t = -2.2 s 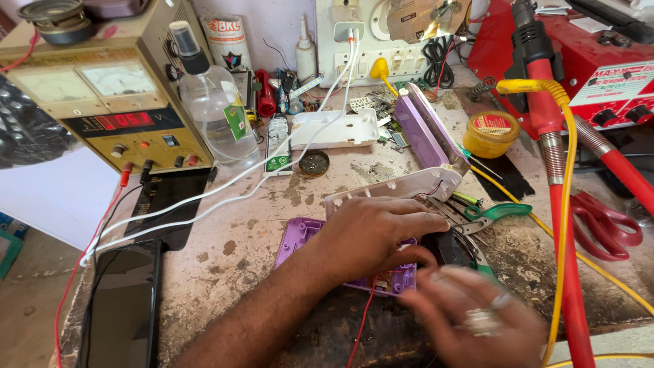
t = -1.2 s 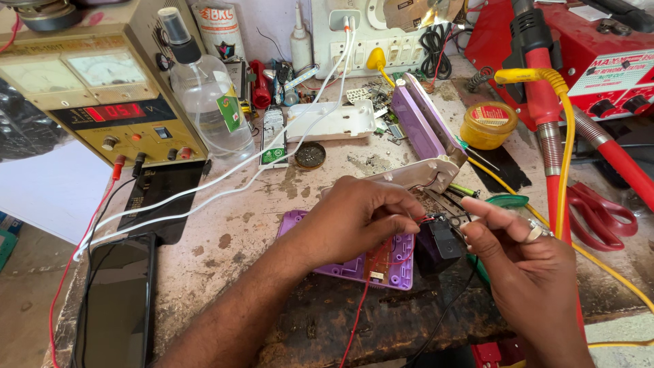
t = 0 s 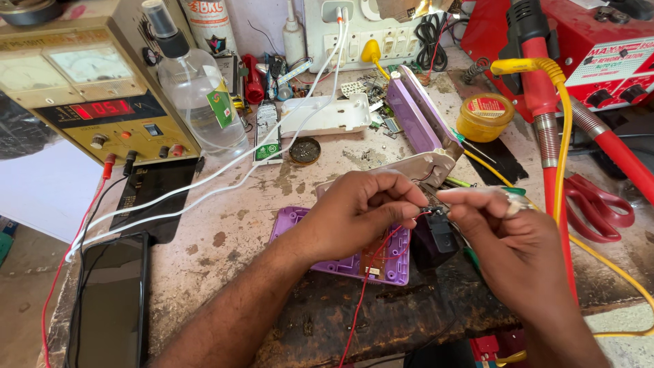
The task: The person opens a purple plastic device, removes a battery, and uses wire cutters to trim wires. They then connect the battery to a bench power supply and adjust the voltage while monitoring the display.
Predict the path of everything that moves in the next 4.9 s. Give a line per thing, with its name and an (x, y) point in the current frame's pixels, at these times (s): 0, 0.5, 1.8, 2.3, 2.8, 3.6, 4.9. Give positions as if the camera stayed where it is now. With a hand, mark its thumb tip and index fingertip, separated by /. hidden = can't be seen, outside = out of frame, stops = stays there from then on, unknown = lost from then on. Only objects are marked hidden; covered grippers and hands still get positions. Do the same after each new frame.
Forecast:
black rectangular battery: (435, 237) (435, 237) (449, 223) (422, 285) stops
green-handled wire cutters: (465, 206) (465, 206) (465, 206) (465, 206) (465, 206) (551, 200) (488, 174)
black power supply lead: hidden hidden (434, 344) (433, 360) (433, 360) hidden hidden
red power supply lead: (360, 302) (359, 307) (370, 308) (373, 308) (370, 311) (370, 309) hidden
left hand: (410, 211)/(421, 203) (415, 213)/(416, 210) (403, 205)/(413, 203) (407, 212)/(412, 213) (414, 218)/(417, 220) (405, 198)/(427, 183) (398, 180)/(406, 190)
right hand: (459, 214)/(448, 200) (439, 218)/(436, 208) (441, 233)/(463, 184) (504, 253)/(498, 235) (432, 296)/(430, 282) (553, 238)/(566, 217) (542, 213)/(525, 192)

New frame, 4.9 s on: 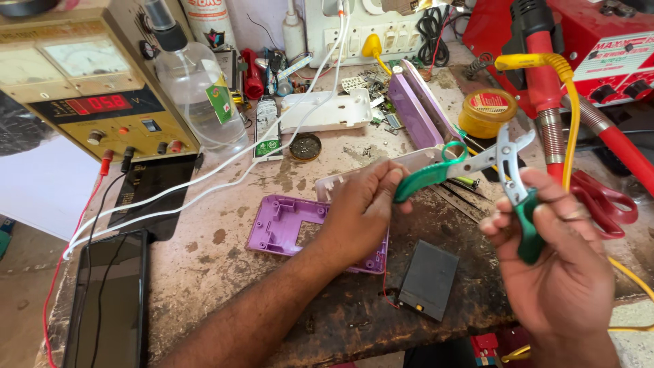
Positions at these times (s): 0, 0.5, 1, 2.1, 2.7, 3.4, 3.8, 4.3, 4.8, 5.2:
green-handled wire cutters: (496, 169) (497, 207) (467, 205) (451, 209) (448, 213) (445, 210) (448, 211) (449, 212) (444, 206) (441, 204)
left hand: (401, 175)/(410, 186) (409, 179)/(423, 185) (406, 183)/(412, 176) (414, 192)/(419, 187) (411, 191)/(417, 188) (416, 196)/(424, 192) (416, 197)/(425, 193) (415, 191)/(425, 190) (411, 185)/(418, 187) (409, 185)/(416, 188)
right hand: (547, 209)/(530, 187) (500, 259)/(460, 164) (450, 231)/(481, 172) (443, 239)/(460, 191) (442, 245)/(446, 202) (437, 245)/(454, 179) (444, 238)/(462, 189) (442, 244)/(465, 191) (439, 233)/(462, 189) (438, 229)/(459, 190)

